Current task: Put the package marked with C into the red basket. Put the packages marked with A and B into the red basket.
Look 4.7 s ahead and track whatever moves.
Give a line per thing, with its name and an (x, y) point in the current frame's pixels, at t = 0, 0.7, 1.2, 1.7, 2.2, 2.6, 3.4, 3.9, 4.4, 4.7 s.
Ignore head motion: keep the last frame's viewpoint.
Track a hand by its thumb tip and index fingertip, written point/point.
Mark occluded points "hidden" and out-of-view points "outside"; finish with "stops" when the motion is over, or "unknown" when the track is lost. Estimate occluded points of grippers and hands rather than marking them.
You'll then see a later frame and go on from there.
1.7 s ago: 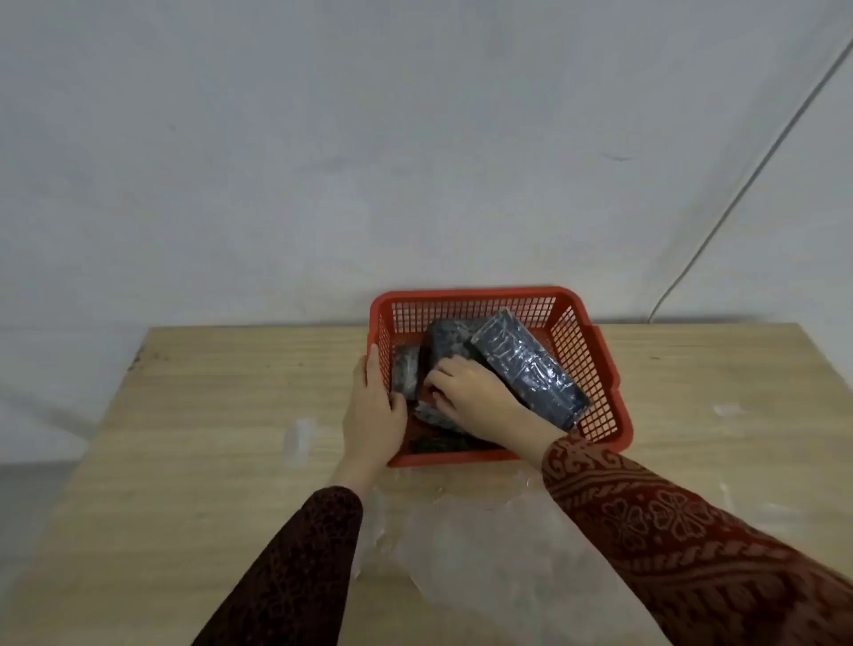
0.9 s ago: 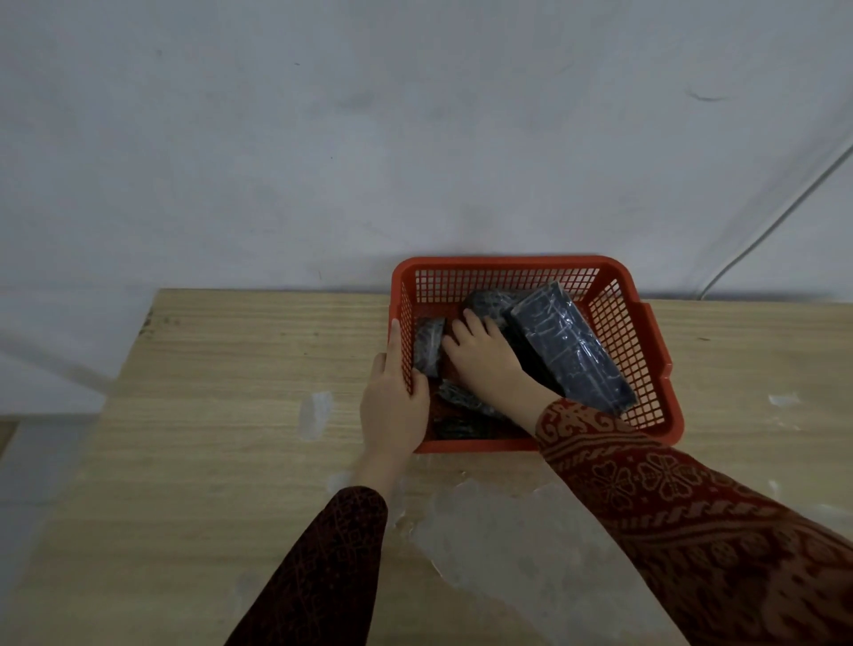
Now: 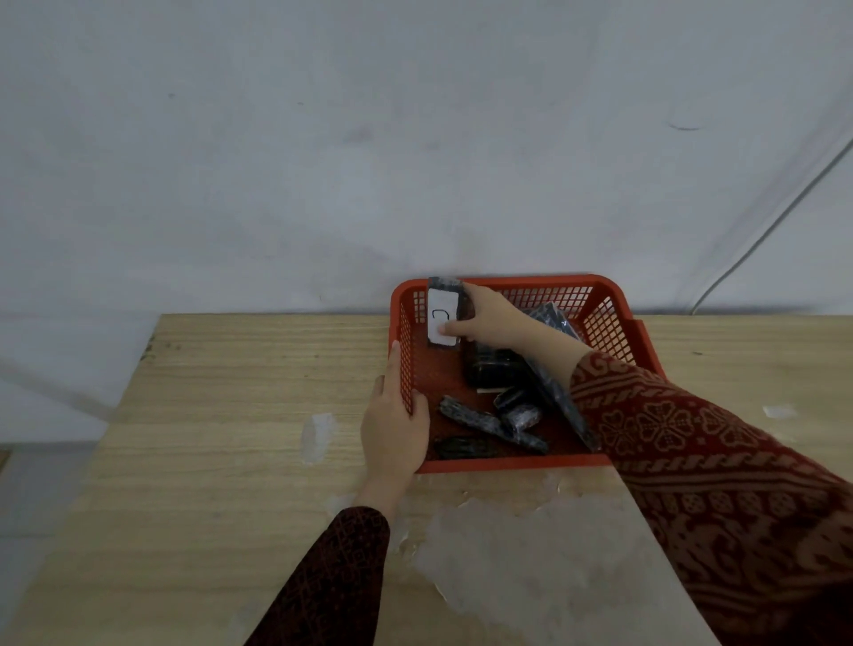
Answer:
small flat black package marked C: (444, 312) (436, 334) stops
small dark greenish package marked C: (469, 448) (469, 448) (469, 448) (469, 448) (469, 438) (466, 366) (431, 370) (436, 365) stops
long black box package marked A: (562, 386) (562, 386) (562, 386) (562, 386) (562, 386) (562, 386) (562, 386) (562, 386) (562, 386) (587, 380)
left hand: (416, 392)/(392, 339) (417, 392)/(394, 339) (418, 391)/(394, 338) (417, 391)/(392, 340) (411, 387)/(393, 340) (411, 386)/(392, 339) (411, 389)/(393, 339) (411, 389)/(393, 340) (486, 387)/(479, 345) (563, 347)/(503, 320)
right hand: (438, 332)/(442, 304) (443, 342)/(444, 326) (455, 333)/(443, 321) (491, 425)/(459, 407) (475, 430)/(443, 415) (467, 366)/(460, 356) (441, 379)/(432, 340) (447, 385)/(441, 360) (608, 437)/(608, 431) (606, 434)/(605, 446)

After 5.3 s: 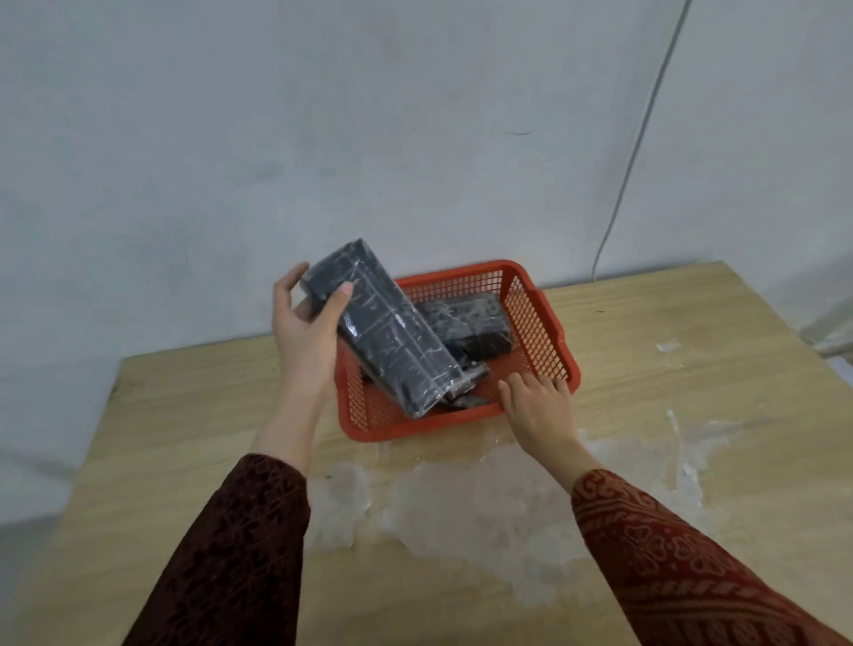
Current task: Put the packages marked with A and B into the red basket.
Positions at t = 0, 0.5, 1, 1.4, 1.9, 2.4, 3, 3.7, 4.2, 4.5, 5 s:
long black box package marked A: (382, 328) (308, 468) stops
small black roll package marked A: (456, 383) (456, 383) (460, 378) (451, 386) (446, 363) (398, 347) (376, 383) (372, 376) stops
small short black package marked A: (446, 370) (446, 370) (446, 370) (446, 370) (446, 370) (446, 370) (444, 372) (442, 375) (434, 360) (434, 373) (392, 391)
left hand: (348, 287)/(316, 264) (300, 406)/(263, 384) (296, 415)/(273, 403) (371, 386)/(355, 363) (368, 395)/(342, 366) (362, 399)/(330, 369) (356, 399)/(330, 370) stops
right hand: (502, 383)/(512, 397) (448, 404)/(462, 415) (449, 397)/(459, 401) (457, 409)/(439, 374) (455, 352)/(439, 345) (405, 349)/(402, 335) (402, 385)/(407, 372) (457, 375)/(429, 362) (434, 375)/(434, 366) (442, 387)/(435, 369) (399, 401)/(391, 389)

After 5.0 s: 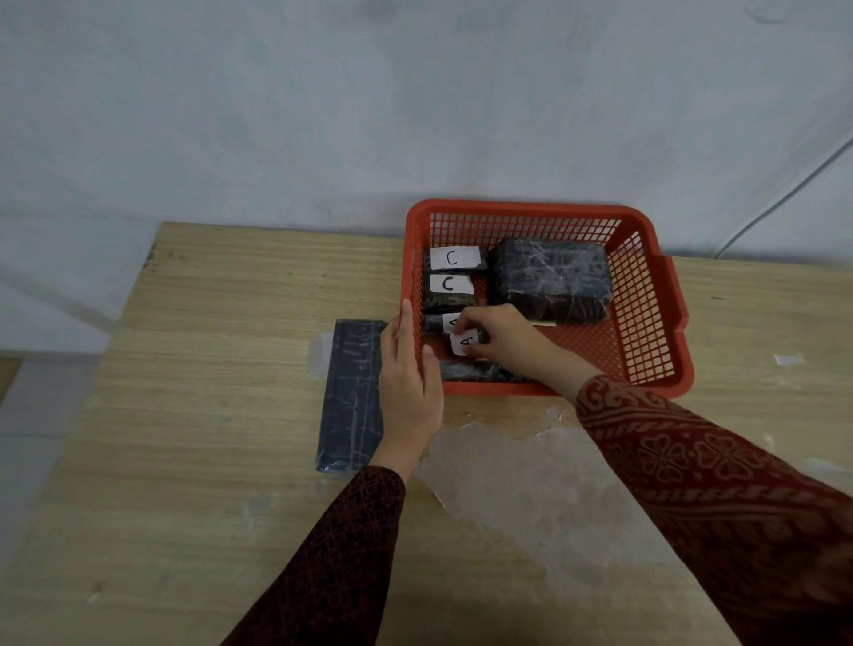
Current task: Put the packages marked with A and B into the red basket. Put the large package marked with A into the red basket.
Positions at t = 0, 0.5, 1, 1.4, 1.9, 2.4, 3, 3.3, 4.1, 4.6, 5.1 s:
small short black package marked A: (468, 342) (457, 343) (445, 348) stops
thin black stick package marked B: (482, 372) (482, 372) (482, 372) (501, 368) (504, 368) (516, 337) (555, 334) (490, 370) stops
large wide black package marked A: (550, 280) (550, 280) (550, 280) (550, 280) (550, 280) (550, 280) (550, 280) (550, 280) (550, 280) (558, 281) (597, 270)
left hand: (422, 343)/(400, 300) (420, 342)/(400, 301) (420, 345)/(398, 302) (425, 343)/(401, 300) (426, 344)/(400, 301) (425, 344)/(401, 300) (424, 347)/(400, 301) (423, 342)/(402, 301) (426, 345)/(401, 304) (520, 295)/(505, 263) (546, 255)/(537, 235)
right hand: (465, 350)/(457, 333) (459, 347)/(461, 329) (500, 375)/(497, 349) (519, 375)/(518, 362) (515, 380)/(511, 360) (531, 348)/(523, 327) (552, 332)/(530, 295) (461, 377)/(450, 355) (497, 355)/(487, 339) (568, 326)/(601, 268) (621, 326)/(649, 245)

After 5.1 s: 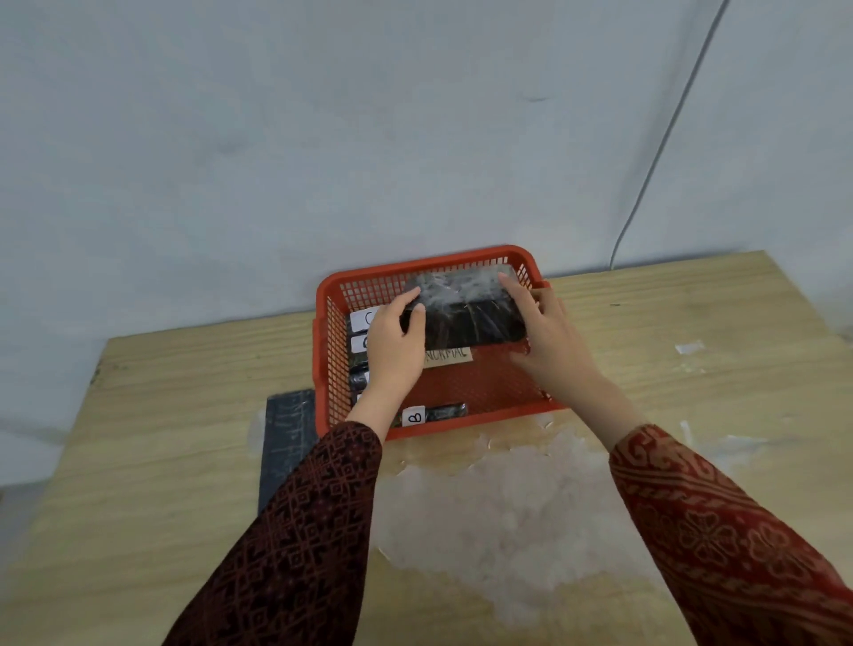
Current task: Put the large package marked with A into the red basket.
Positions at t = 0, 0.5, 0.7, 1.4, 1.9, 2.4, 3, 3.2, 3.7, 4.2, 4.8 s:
long black box package marked A: (288, 446) (288, 446) (288, 446) (288, 446) (288, 446) (288, 446) (283, 480) (243, 534) (282, 440) (380, 398) (472, 356)
large wide black package marked A: (467, 308) (446, 380) (433, 414) (465, 337) (463, 303) stops
left hand: (420, 304)/(415, 287) (393, 399)/(376, 341) (405, 435)/(359, 372) (428, 340)/(411, 339) (434, 312)/(405, 308) (332, 363)/(331, 346) (299, 557)/(254, 508) (217, 633)/(176, 550) (155, 512)/(253, 478) (286, 428)/(281, 402) (453, 382)/(402, 349)
right hand: (507, 350)/(506, 278) (495, 320)/(490, 304) (480, 356)/(472, 343) (497, 345)/(523, 317) (483, 325)/(493, 298) (422, 379)/(412, 357) (302, 500)/(318, 464) (237, 481)/(246, 459) (301, 401)/(321, 364) (427, 379)/(453, 367) (507, 366)/(518, 332)

